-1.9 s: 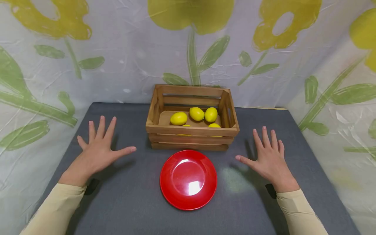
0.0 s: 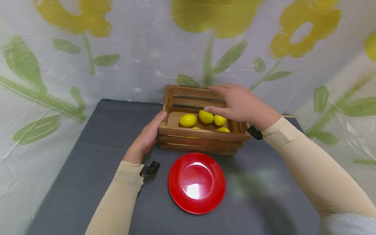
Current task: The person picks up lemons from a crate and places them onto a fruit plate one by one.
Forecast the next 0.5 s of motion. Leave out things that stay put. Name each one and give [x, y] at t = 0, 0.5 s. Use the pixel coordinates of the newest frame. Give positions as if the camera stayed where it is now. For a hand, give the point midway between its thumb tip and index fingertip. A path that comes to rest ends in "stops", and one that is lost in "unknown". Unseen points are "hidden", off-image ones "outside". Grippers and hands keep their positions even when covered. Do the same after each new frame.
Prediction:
right hand: [204, 100] [187, 108]

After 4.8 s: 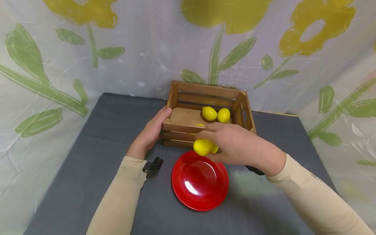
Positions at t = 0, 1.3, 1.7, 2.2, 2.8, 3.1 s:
yellow lemon: [204, 146] [193, 163] stops
right hand: [200, 150] [189, 165] [190, 166] [190, 164] [193, 131] [197, 110]

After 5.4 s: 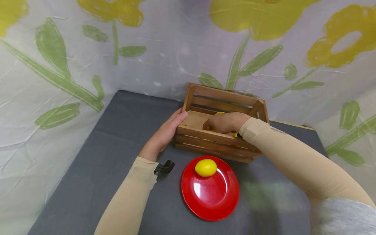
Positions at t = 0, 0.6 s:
right hand: [204, 134] [210, 128]

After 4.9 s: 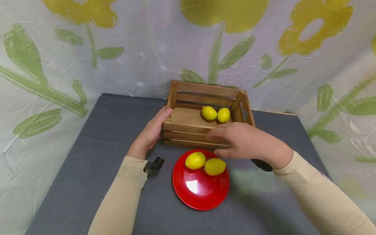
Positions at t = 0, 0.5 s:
right hand: [209, 146] [204, 110]

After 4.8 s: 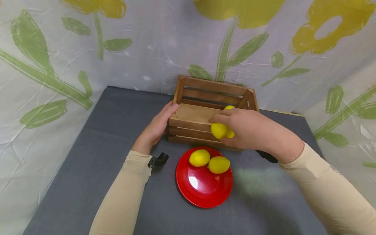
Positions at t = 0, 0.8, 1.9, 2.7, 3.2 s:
yellow lemon: [222, 130] [200, 164] [190, 178] [192, 173] [192, 173]
right hand: [213, 133] [194, 171] [186, 182] [195, 157] [208, 116]

